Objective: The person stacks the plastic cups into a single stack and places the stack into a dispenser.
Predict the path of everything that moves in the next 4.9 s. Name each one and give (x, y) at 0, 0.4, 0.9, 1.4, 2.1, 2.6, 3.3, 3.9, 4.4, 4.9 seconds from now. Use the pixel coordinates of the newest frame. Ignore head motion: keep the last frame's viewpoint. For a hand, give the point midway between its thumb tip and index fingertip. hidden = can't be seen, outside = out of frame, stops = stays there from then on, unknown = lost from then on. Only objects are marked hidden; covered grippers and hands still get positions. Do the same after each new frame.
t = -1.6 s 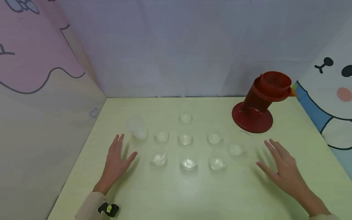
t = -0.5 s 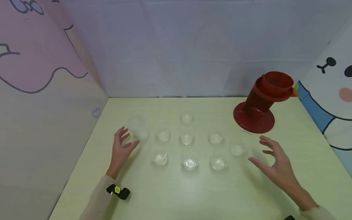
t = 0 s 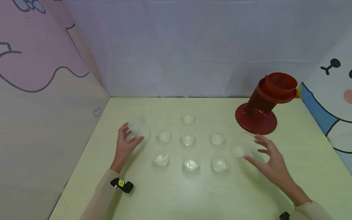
stack of translucent plastic cups: (139, 127) (139, 127) (139, 128) (139, 130) (139, 134) stops
clear plastic cup: (241, 146) (241, 146) (241, 146) (245, 147) (245, 147) (245, 142) (243, 136) (233, 132) (223, 131) (217, 131)
left hand: (134, 130) (136, 128) (138, 128) (138, 131) (139, 135) stops
right hand: (249, 145) (247, 145) (246, 143) (249, 143) (251, 142) (251, 138) (247, 132) (235, 130) (225, 130) (217, 129)

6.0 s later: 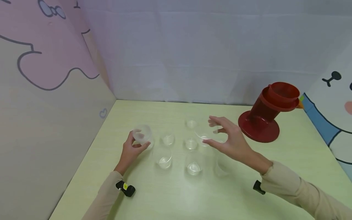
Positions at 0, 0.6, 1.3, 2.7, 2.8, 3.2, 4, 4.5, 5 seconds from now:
clear plastic cup: (207, 131) (199, 130) (192, 130) (175, 128) (174, 128) (169, 125) (159, 123) (152, 120) (146, 120)
right hand: (205, 130) (199, 129) (190, 128) (174, 126) (173, 126) (168, 124) (157, 119) (150, 117) (144, 116)

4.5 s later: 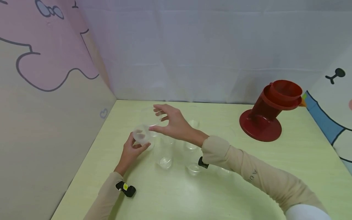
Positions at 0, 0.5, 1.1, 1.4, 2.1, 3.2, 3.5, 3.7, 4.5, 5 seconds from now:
clear plastic cup: (152, 120) (146, 121) (142, 123) (141, 126) (142, 130) (142, 133) stops
right hand: (150, 117) (144, 116) (140, 118) (140, 122) (142, 126) (145, 131) (146, 132) (146, 132) (149, 131) (155, 132)

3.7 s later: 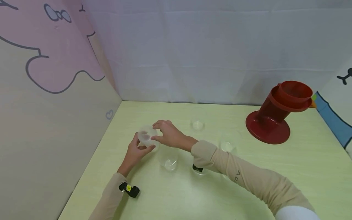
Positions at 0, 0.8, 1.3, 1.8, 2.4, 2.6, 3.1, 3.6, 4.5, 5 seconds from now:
right hand: (151, 133) (154, 133) (159, 133) (164, 135) (169, 136) (170, 138) (177, 141) (188, 144) (199, 153) (207, 157)

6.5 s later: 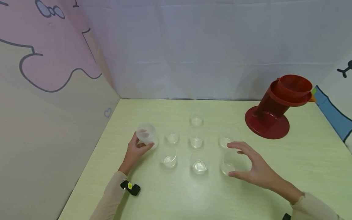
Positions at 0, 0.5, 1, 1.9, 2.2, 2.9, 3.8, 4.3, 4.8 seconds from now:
clear plastic cup: (230, 164) (230, 164) (231, 164) (229, 163) (230, 161) (228, 157) (225, 152) (220, 149) (214, 144)
right hand: (227, 159) (228, 159) (228, 162) (227, 161) (227, 159) (226, 157) (223, 151) (218, 148) (213, 143)

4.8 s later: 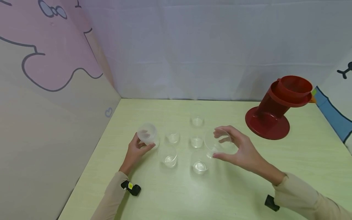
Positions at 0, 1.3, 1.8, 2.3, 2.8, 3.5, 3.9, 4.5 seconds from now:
clear plastic cup: (216, 144) (199, 138) (194, 136) (185, 133) (178, 131) (172, 129) (169, 126) (162, 124)
right hand: (213, 143) (195, 137) (191, 136) (183, 134) (177, 131) (170, 129) (166, 126) (159, 123)

